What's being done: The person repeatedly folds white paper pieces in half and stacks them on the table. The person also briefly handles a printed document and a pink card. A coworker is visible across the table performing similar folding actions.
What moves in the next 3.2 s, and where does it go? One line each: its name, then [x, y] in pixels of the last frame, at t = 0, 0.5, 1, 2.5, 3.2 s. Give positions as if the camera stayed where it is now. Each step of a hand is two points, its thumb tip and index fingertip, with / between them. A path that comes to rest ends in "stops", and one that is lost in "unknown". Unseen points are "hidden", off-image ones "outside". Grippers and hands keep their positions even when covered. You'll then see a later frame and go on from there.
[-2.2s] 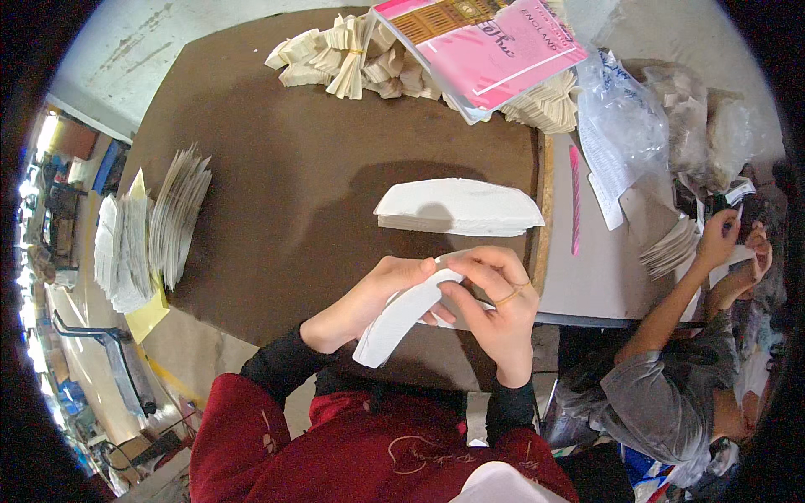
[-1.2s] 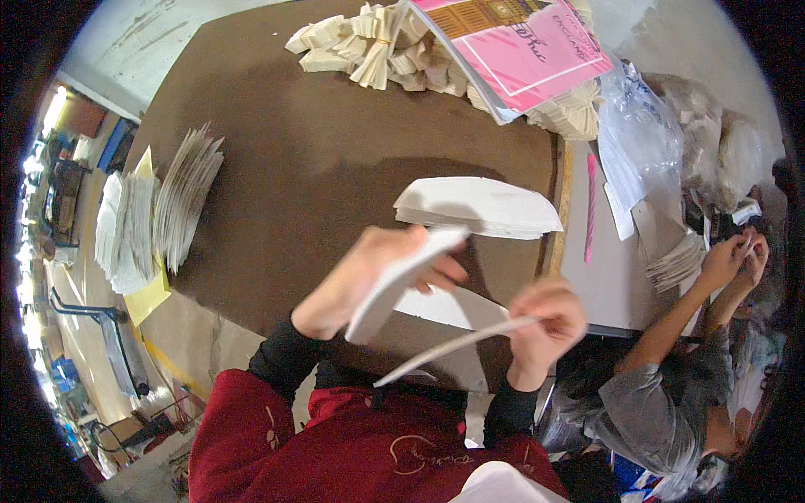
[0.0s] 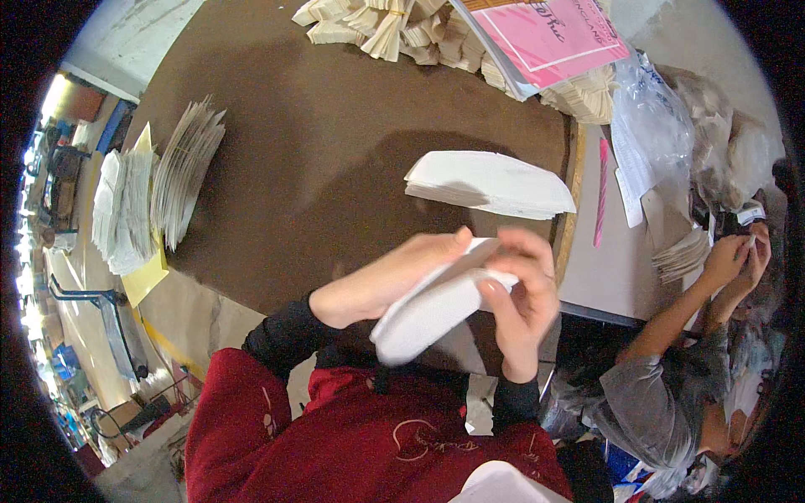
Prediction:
thick stack of white paper pieces: [489, 184] [489, 184] [489, 184] [489, 184] [493, 206]
thin bunch of white paper pieces: [430, 308] [404, 335] [462, 341] [456, 318] [507, 180]
small pile of white paper pieces: [471, 289] [471, 289] [471, 289] [473, 314] hidden
left hand: [454, 215]/[487, 259] [487, 317]/[497, 307] [419, 346]/[441, 331] [422, 311]/[458, 293] [443, 202]/[469, 178]
right hand: [487, 289]/[497, 276] [479, 321]/[487, 309] [484, 355]/[490, 342] [488, 332]/[481, 301] [546, 233]/[542, 199]

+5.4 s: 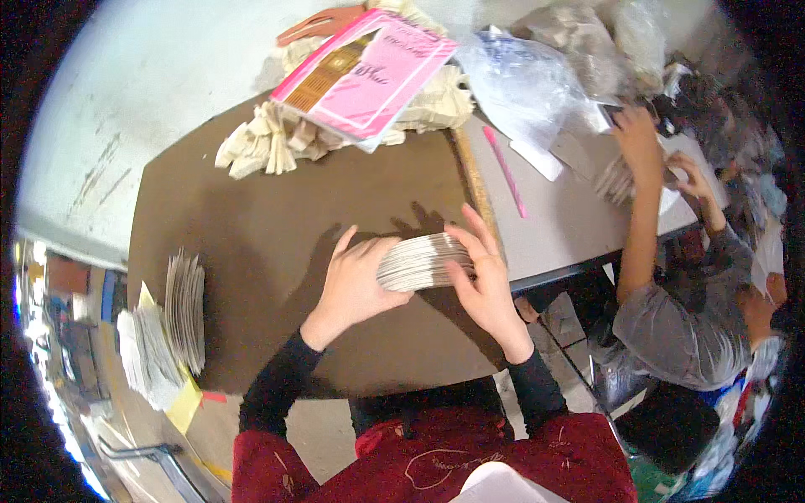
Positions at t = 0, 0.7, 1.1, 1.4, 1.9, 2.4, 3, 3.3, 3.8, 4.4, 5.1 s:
thick stack of white paper pieces: [423, 262] [369, 289] [395, 308] [403, 279] [403, 251] [452, 331] [410, 286] [396, 292] [584, 192] [571, 194] [565, 212]
uneven bundle of white paper pieces: [185, 311] [185, 311] [185, 311] [185, 311] [185, 311] [185, 311] [185, 311] [185, 311] [185, 311] [186, 296] [258, 234]
yellow rubber band: hidden [449, 302] [481, 298] [381, 324] [372, 271] [428, 322] [398, 288] [402, 293] hidden hidden hidden
left hand: [406, 293]/[396, 241] [315, 272]/[405, 277] [363, 317]/[392, 280] [384, 290]/[380, 263] [375, 293]/[352, 240] [407, 352]/[419, 300] [397, 315]/[384, 259] [245, 248]/[257, 239] [255, 260]/[243, 256] [206, 300]/[167, 293] [274, 265]/[251, 244]
right hand: [450, 262]/[450, 234] [408, 325]/[417, 222] [443, 344]/[398, 265] [401, 395]/[346, 393] [404, 286]/[450, 199] [414, 266]/[392, 268] [422, 311]/[410, 254] [420, 314]/[423, 258] [583, 217]/[612, 203] [573, 207]/[613, 187] [518, 237]/[536, 206]

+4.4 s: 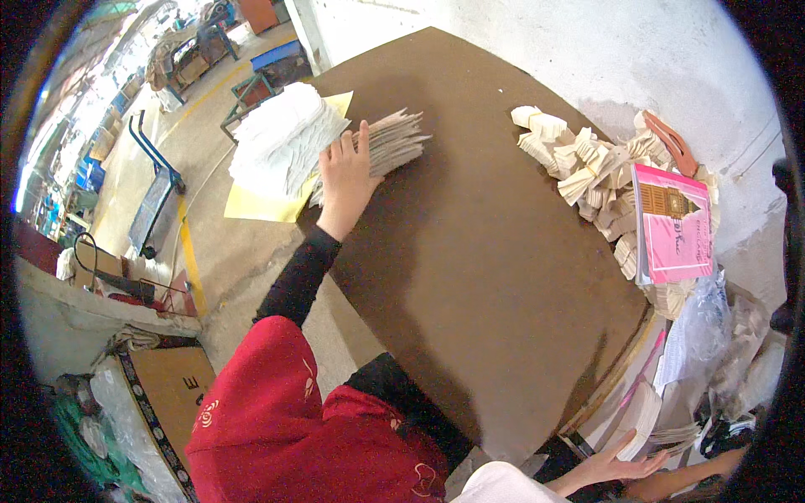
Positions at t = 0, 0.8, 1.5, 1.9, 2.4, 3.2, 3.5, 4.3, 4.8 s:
uneven bundle of white paper pieces: [375, 151] [509, 212] [572, 315] [567, 315] [563, 313] [575, 302] [565, 301] [572, 295] [607, 298]
yellow rubber band: hidden [511, 214] [575, 319] hidden hidden [620, 355] [608, 353] [616, 346] [625, 364]
left hand: [383, 174]/[365, 128] [483, 239]/[498, 211] [535, 338]/[571, 313] [518, 324]/[564, 311] [517, 313]/[562, 305] [532, 305]/[591, 271] [533, 309]/[581, 281] [556, 307]/[555, 303] [549, 312]/[581, 285]
right hand: [641, 433]/[667, 448] [615, 418]/[641, 415] [542, 363]/[557, 346] [530, 351]/[532, 345] [535, 334]/[536, 328] [623, 401]/[619, 384] [627, 397]/[635, 371] [562, 363]/[613, 340] [586, 347]/[638, 333]

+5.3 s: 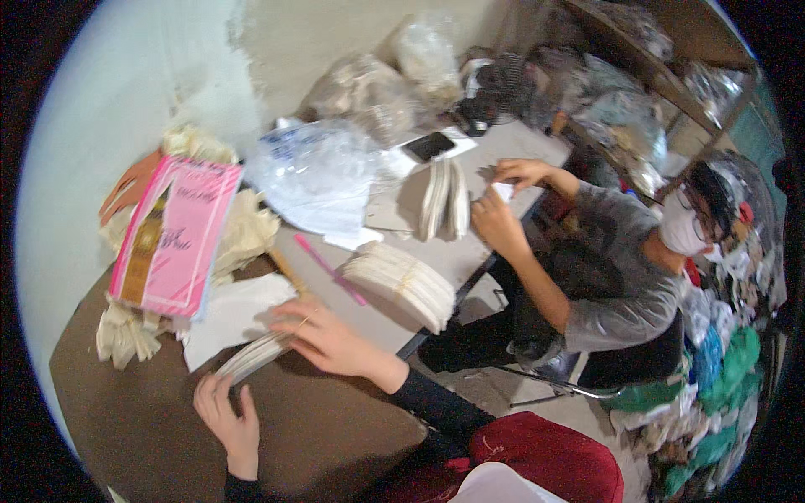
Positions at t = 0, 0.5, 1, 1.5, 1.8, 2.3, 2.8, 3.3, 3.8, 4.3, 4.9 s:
thin stack of white paper pieces: hidden hidden [278, 363] [270, 374] [262, 384] [256, 378] [256, 378] [256, 378] [256, 378] [255, 377] [257, 396]
yellow rubber band: [299, 327] [309, 320] [318, 313] [328, 306] [301, 333] [301, 305] [303, 304] [327, 284] hidden hidden hidden
left hand: [240, 389]/[226, 374] [236, 388]/[219, 361] [262, 395]/[254, 374] [279, 394]/[241, 358] [283, 396]/[240, 353] [226, 387]/[214, 369] [200, 384]/[205, 384] [157, 443]/[162, 443] [146, 459]/[119, 449] [239, 419]/[230, 399] [277, 424]/[254, 392]
right hand: [291, 347]/[272, 322] [288, 332]/[276, 321] [306, 316]/[297, 300] [312, 325]/[308, 300] [304, 352]/[293, 343] [307, 326]/[287, 310] [307, 326]/[285, 309] [325, 298]/[312, 282] [338, 296]/[332, 286] [310, 344]/[298, 329] [314, 392]/[296, 378]

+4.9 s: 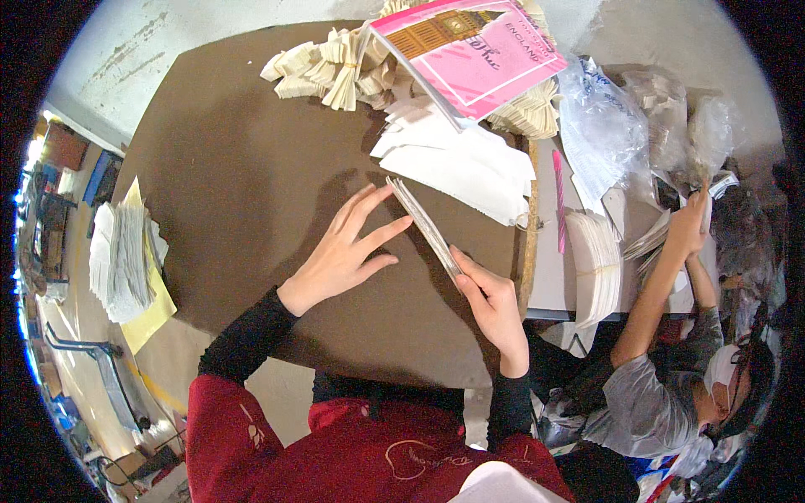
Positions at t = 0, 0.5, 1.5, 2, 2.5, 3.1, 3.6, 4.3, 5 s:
thin stack of white paper pieces: [425, 230] [417, 256] [375, 278] [382, 282] [420, 264] [412, 286] [392, 307] [410, 314] [424, 306]
single white paper piece: hidden [453, 226] [428, 257] [436, 261] stops
few white paper pieces: hidden hidden hidden hidden [316, 184] [302, 207] stops
left hand: [392, 263]/[412, 223] [395, 272]/[406, 263] [363, 268]/[388, 258] [384, 299]/[401, 254] [319, 211]/[302, 156] [379, 256]/[421, 270] [393, 279]/[425, 293] [430, 272]/[452, 298] [439, 320]/[462, 298]
right hand: [460, 273]/[456, 248] [490, 255]/[468, 256] [457, 304]/[457, 265] [452, 298]/[431, 285] [510, 282]/[491, 273] [408, 316]/[435, 271] [395, 319]/[407, 276] [421, 312]/[425, 275] [470, 302]/[473, 278]

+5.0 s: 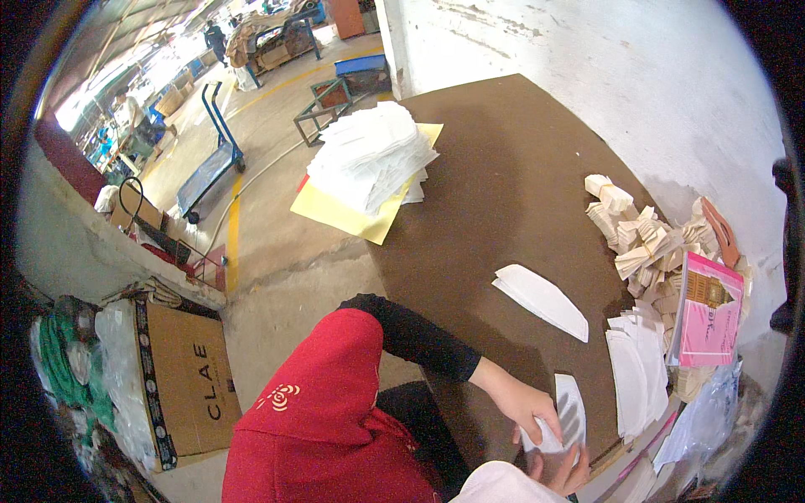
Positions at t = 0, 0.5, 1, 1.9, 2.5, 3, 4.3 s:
thin stack of white paper pieces: [543, 435] [527, 453] [551, 429] [553, 428] [557, 424] [575, 416] [583, 424]
single white paper piece: [570, 412] [570, 412] [570, 412] [556, 429] hidden hidden hidden
few white paper pieces: [542, 299] [542, 299] [542, 299] [542, 299] [542, 299] [542, 299] [557, 406]
left hand: [533, 449]/[554, 449] [509, 434]/[539, 436] [538, 401]/[561, 401] [535, 402]/[565, 405] [546, 402]/[564, 402] [530, 310]/[550, 275] [533, 387]/[572, 358]
right hand: [549, 456]/[574, 444] [515, 480]/[537, 467] [545, 467]/[568, 456] [548, 463]/[574, 443] [555, 462]/[576, 442] [580, 455]/[595, 442] [574, 446]/[560, 433]

